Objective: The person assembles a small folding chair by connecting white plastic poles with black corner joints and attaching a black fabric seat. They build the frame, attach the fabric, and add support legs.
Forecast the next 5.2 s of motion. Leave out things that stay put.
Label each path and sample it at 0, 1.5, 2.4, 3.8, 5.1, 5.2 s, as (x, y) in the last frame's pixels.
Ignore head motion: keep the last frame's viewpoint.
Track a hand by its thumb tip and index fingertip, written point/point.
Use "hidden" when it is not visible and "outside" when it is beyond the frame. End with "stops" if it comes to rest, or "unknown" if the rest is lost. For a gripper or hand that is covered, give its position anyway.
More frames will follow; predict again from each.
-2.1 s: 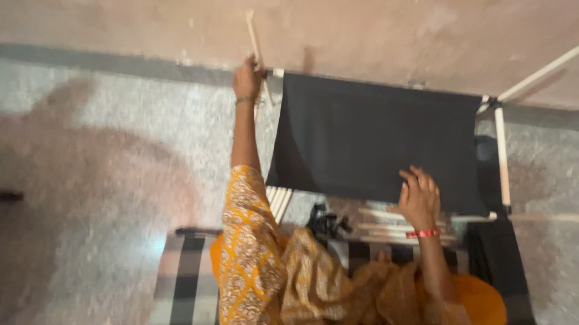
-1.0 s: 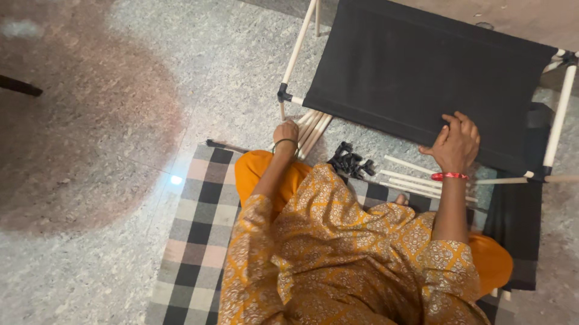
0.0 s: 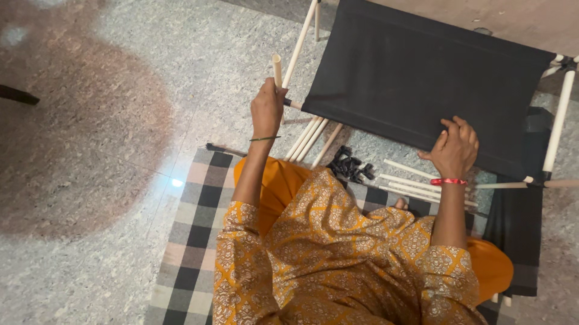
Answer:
white plastic pole: (279, 78) (263, 78) (266, 88) stops
black plastic corner joint: hidden hidden hidden (365, 176) (426, 182) (456, 184)
left hand: (285, 88)/(275, 90) (246, 65)/(262, 64) (267, 67)/(254, 86) (349, 220)/(337, 216) (390, 191)/(391, 170) (381, 197)/(384, 180)
right hand: (444, 131)/(444, 126) (483, 173)/(493, 163) outside (360, 182)/(365, 174) (422, 188)/(436, 175) (452, 190)/(470, 178)

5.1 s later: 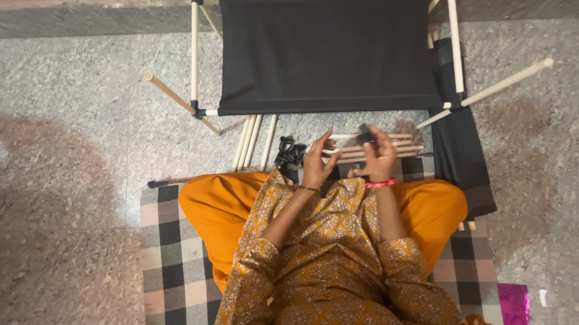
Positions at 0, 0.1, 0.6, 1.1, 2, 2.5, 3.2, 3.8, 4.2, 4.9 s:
black plastic corner joint: (365, 135) (390, 127) (577, 62) (556, 54) (548, 52) (548, 51) (547, 55) (543, 53) (547, 58) (541, 59)
left hand: (339, 155)/(333, 136) (335, 164)/(332, 147) (326, 183)/(323, 165) stops
right hand: (364, 142)/(371, 126) (388, 134)/(399, 117) (562, 80)/outside (551, 72)/(567, 45) (541, 66)/(564, 44) (534, 64)/(548, 63) (536, 66)/(547, 70) outside/(547, 42) outside/(532, 47) outside/(550, 29)

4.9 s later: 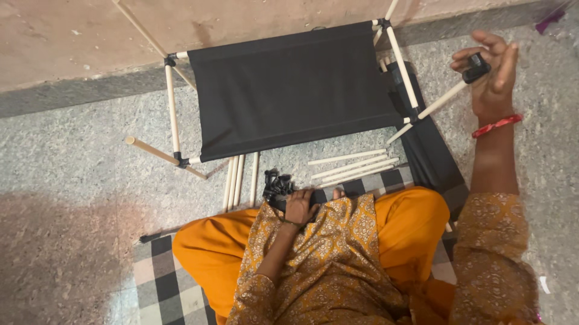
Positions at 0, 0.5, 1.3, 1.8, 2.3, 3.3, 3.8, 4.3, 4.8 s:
white plastic pole: (154, 151) (154, 151) (154, 151) (163, 160) (152, 164) stops
black plastic corner joint: hidden hidden hidden hidden (287, 168) (253, 167) (228, 150) (151, 142) (119, 131)
left hand: (318, 205)/(311, 189) (319, 206)/(312, 189) (203, 162)/(168, 173) (187, 164)/(183, 158) (213, 177)/(188, 172) (257, 172)/(243, 158) (229, 161)/(216, 138) (167, 142)/(129, 127) (134, 138)/(110, 120)
right hand: (518, 52)/(476, 43) (472, 54)/(479, 69) (474, 93)/(479, 74) (301, 182)/(298, 176) (290, 176)/(291, 167) (311, 158)/(307, 151) (336, 163)/(332, 159) (335, 166)/(330, 163) (333, 169)/(328, 165)

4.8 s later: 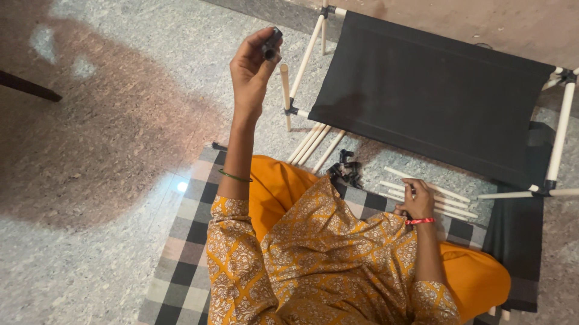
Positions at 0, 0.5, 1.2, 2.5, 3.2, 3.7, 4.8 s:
black plastic corner joint: (271, 44) (285, 55) (279, 49) (283, 54) stops
left hand: (277, 57)/(271, 30) (286, 67)/(282, 38) (282, 63)/(272, 41) (285, 67)/(275, 53) (267, 60)/(283, 58) (269, 57)/(279, 63) (289, 61)/(273, 40)

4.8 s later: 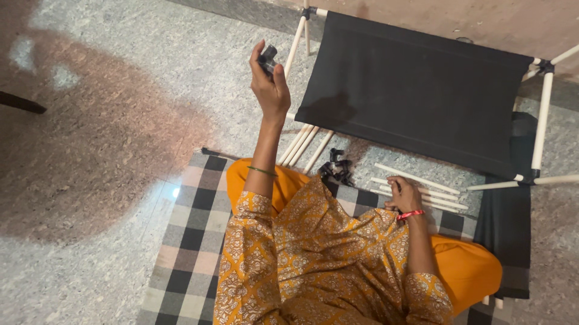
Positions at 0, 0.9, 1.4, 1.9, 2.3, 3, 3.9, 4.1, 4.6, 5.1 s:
left hand: (277, 65)/(261, 45) (263, 57)/(266, 41) (274, 68)/(285, 51) (290, 66)/(281, 57) (265, 57)/(287, 51) (259, 72)/(276, 54) (267, 71)/(261, 53) (265, 71)/(263, 51) (260, 65)/(282, 66) (265, 57)/(274, 66)

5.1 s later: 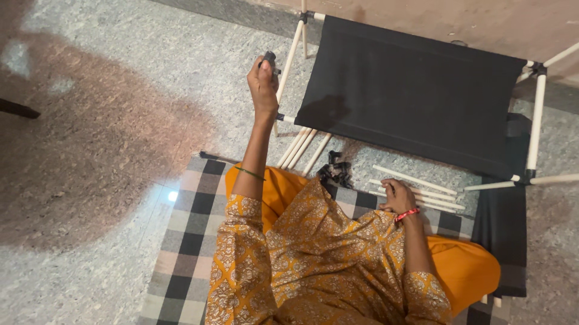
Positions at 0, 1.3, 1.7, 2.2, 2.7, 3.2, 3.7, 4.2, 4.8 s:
white plastic pole: (414, 180) (414, 180) (414, 180) (414, 180) (416, 178) (475, 140) (551, 73) outside outside
left hand: (264, 61)/(273, 69) (315, 159)/(309, 152) (312, 159)/(309, 156) (313, 161)/(308, 157) (313, 159)/(309, 155) (430, 191)/(441, 172) (569, 98)/(565, 99) outside outside
right hand: (385, 189)/(383, 185) (375, 185)/(373, 181) (374, 184)/(373, 180) (410, 178)/(412, 175) (426, 176)/(426, 173) (452, 166)/(456, 162) outside outside outside

